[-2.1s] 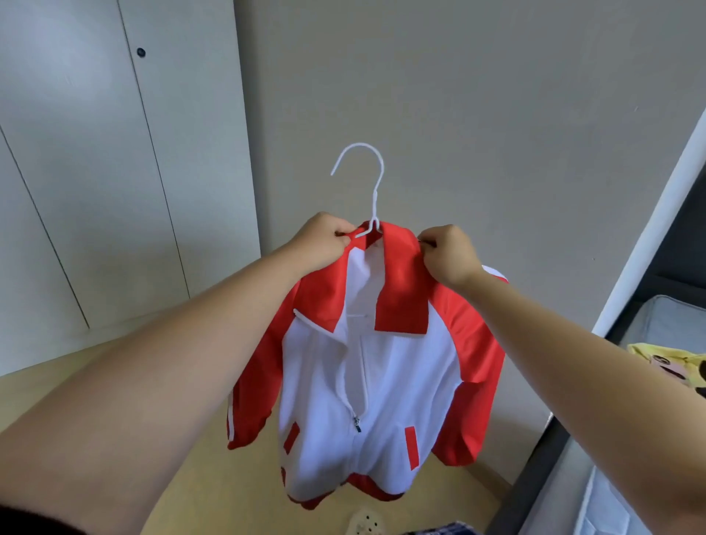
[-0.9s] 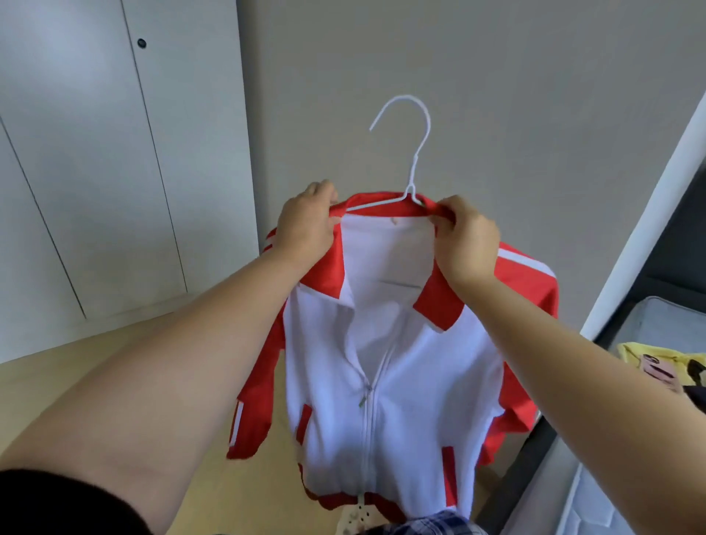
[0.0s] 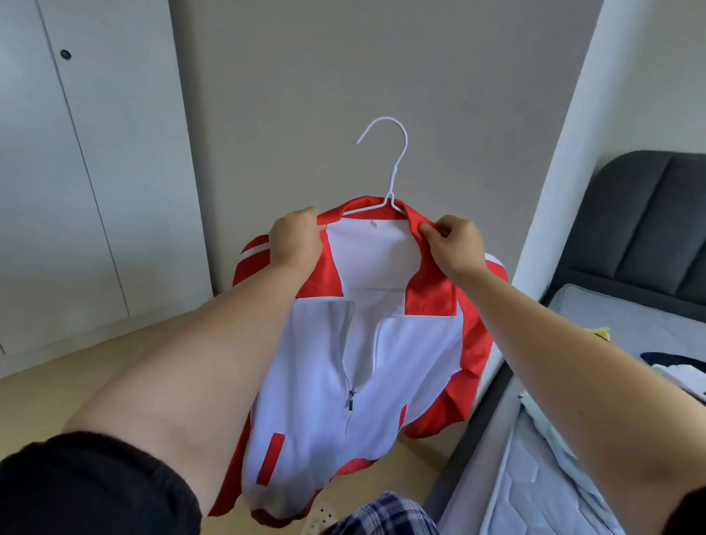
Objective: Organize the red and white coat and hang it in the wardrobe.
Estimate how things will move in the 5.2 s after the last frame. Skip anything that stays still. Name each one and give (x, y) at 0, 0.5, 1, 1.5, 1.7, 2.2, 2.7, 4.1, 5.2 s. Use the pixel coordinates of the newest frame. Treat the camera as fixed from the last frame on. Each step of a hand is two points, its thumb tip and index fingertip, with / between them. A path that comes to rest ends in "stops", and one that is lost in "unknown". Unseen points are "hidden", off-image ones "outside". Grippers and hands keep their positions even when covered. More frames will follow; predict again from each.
red and white jacket: (359, 353) (515, 326) (660, 444) outside outside outside outside outside (573, 534)
white wire hanger: (390, 196) (546, 0) (612, 145) (581, 326) (577, 345) (540, 386) stops
left hand: (306, 225)/(308, 224) (426, 45)/(426, 56) (548, 185)/(540, 183) (538, 350)/(524, 350) (552, 384)/(534, 356) outside/(523, 518) outside/(514, 504) (566, 517)/(523, 465) (551, 467)/(504, 424)
right hand: (424, 223)/(431, 241) outside outside (679, 370)/(688, 381) (643, 396)/(654, 381) outside outside (569, 465)/(569, 471) (561, 417)/(562, 419)

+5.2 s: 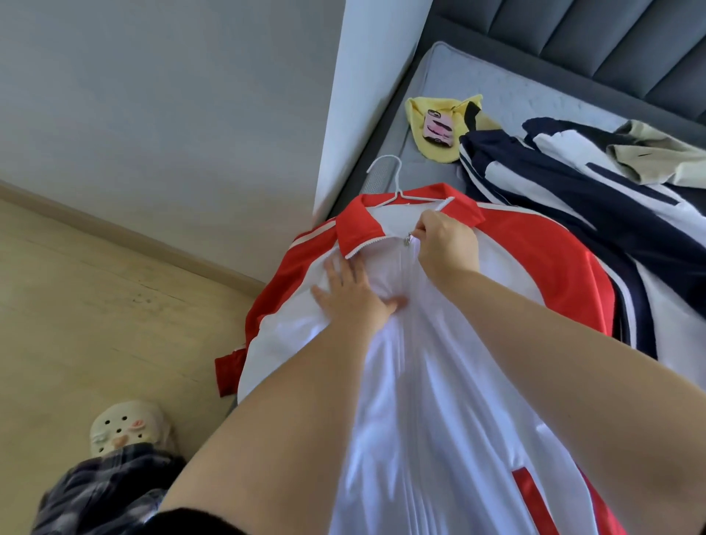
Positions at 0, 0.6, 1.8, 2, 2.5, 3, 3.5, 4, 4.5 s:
red and white jacket: (425, 370) (417, 345) (432, 394) (410, 379) hidden hidden hidden hidden hidden
white wire hanger: (398, 192) (398, 192) (361, 173) (347, 65) hidden hidden hidden hidden hidden
left hand: (406, 296)/(350, 252) (398, 305)/(353, 254) (405, 271)/(360, 219) (391, 220)/(322, 138) unknown
right hand: (425, 231)/(426, 234) (425, 173)/(424, 177) (464, 194)/(477, 201) (494, 108)/(508, 122) unknown

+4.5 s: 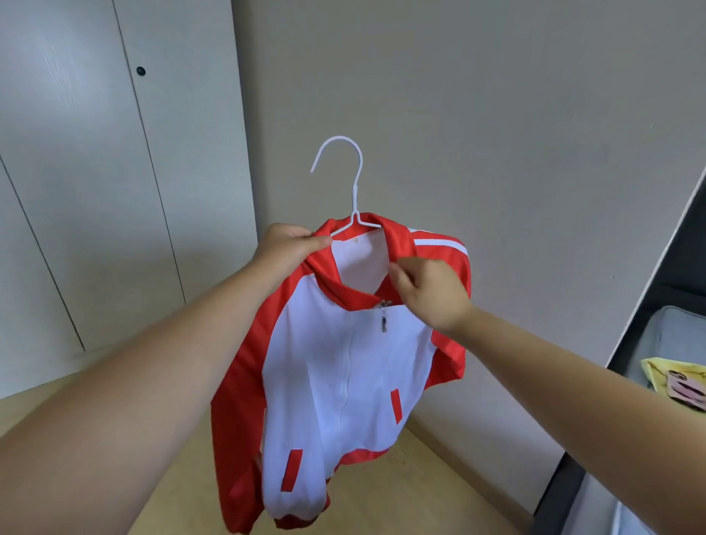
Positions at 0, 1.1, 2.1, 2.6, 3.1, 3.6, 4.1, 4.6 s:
red and white jacket: (336, 364) (380, 362) (415, 401) (365, 427) (291, 435) (245, 316) (140, 110) (61, 107)
white wire hanger: (355, 215) (392, 189) (391, 236) (372, 198) (277, 249) (241, 232) (129, 59) (5, 39)
left hand: (329, 241)/(315, 255) (392, 246)/(360, 256) (355, 256)/(346, 238) (321, 239)/(291, 255) (223, 283)/(207, 292) (200, 247)/(192, 254) (79, 39)/(85, 45) outside
right hand: (394, 264)/(410, 288) (434, 224)/(450, 244) (442, 256)/(454, 273) (431, 240)/(443, 259) (330, 277)/(340, 285) (278, 245)/(285, 251) (163, 66)/(163, 64) (38, 57)/(45, 60)

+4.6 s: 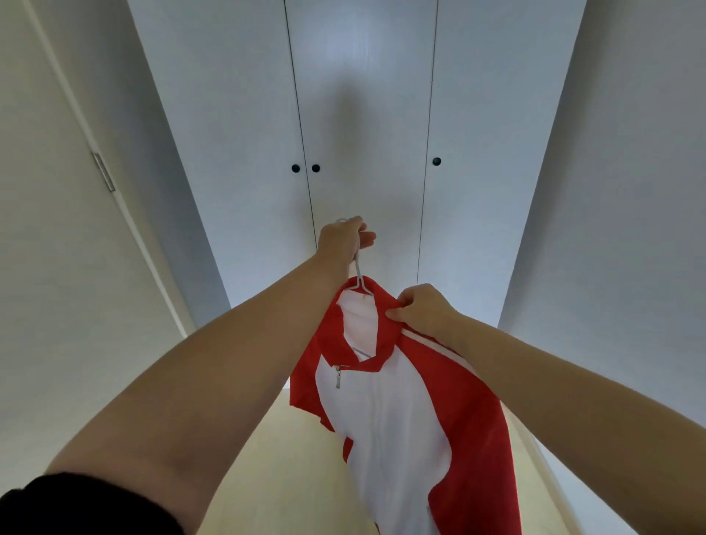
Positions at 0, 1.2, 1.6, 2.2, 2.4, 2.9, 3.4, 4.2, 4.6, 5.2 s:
red and white jacket: (403, 414) (254, 243) (252, 257) (318, 302) (354, 314) (359, 341) (361, 319) (355, 257) (347, 250) (300, 290)
white wire hanger: (360, 278) (257, 201) (256, 216) (325, 245) (351, 249) (356, 254) (362, 236) (345, 194) (337, 189) (275, 218)
white wardrobe door with black knob: (364, 143) (371, 170) (377, 174) (425, 156) (450, 163) (464, 176) (481, 179) stops
white wardrobe door with black knob: (232, 149) (232, 149) (232, 149) (232, 149) (232, 149) (232, 149) (232, 149) (232, 149) (235, 157) (211, 208)
left hand: (360, 223)/(367, 228) (267, 179)/(264, 184) (268, 197)/(264, 201) (336, 217)/(334, 223) (361, 220)/(359, 226) (356, 217)/(360, 222) (359, 209)/(364, 205) (320, 191)/(322, 187) (303, 204)/(305, 201) (226, 246)/(226, 249)
right hand: (385, 310)/(390, 312) (314, 177)/(315, 166) (316, 175)/(316, 176) (407, 193)/(409, 191) (433, 210)/(454, 191) (453, 235)/(464, 225) (366, 265)/(373, 271) (356, 209)/(358, 215) (345, 205)/(343, 210) (276, 227)/(278, 239)

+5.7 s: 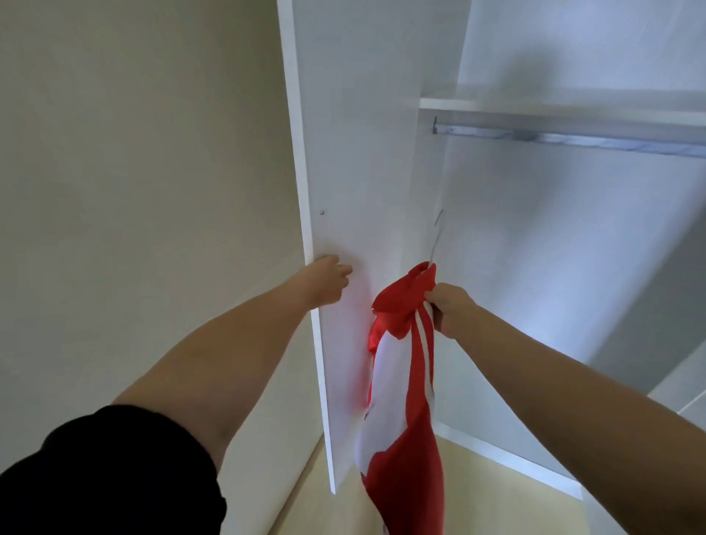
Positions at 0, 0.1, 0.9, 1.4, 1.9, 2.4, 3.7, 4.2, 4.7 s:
red and white jacket: (399, 403) (374, 398) (434, 339) (476, 287) (439, 254) (440, 251) (489, 241) (489, 241) hidden
white wire hanger: (432, 254) (424, 252) (490, 208) (494, 153) (474, 140) (461, 147) (513, 149) hidden hidden
white wardrobe door with black knob: (355, 204) (354, 203) (321, 157) (321, 157) (321, 157) (321, 157) (321, 157) hidden hidden
left hand: (318, 278)/(324, 290) (311, 276)/(317, 288) (448, 253)/(445, 268) (470, 198)/(470, 211) (457, 174)/(453, 180) (448, 187)/(443, 188) (675, 318)/(697, 266) unknown
right hand: (424, 298)/(415, 294) (409, 298)/(407, 293) (481, 246)/(474, 246) (512, 220)/(504, 220) (495, 196)/(488, 197) (494, 195)/(487, 195) outside unknown

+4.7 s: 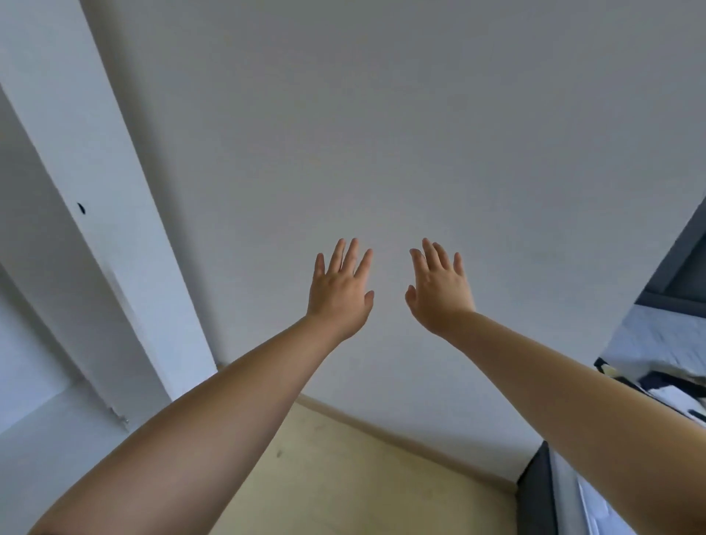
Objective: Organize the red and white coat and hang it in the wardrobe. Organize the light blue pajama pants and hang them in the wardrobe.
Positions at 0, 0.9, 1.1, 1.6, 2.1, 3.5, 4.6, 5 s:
navy and white jacket: hidden (652, 361) (652, 361) (652, 361) (652, 361) outside outside outside
left hand: (372, 284)/(366, 243) (480, 312)/(477, 286) (473, 340)/(465, 314) (475, 414)/(467, 389) (585, 482)/(573, 452) (585, 490)/(588, 492) (582, 499)/(588, 497) (585, 497)/(584, 496)
right hand: (410, 282)/(416, 246) (509, 321)/(503, 293) (498, 348)/(490, 322) (495, 414)/(487, 390) (603, 484)/(596, 455) (610, 504)/(627, 509) (633, 502)/(666, 490) outside/(610, 506)

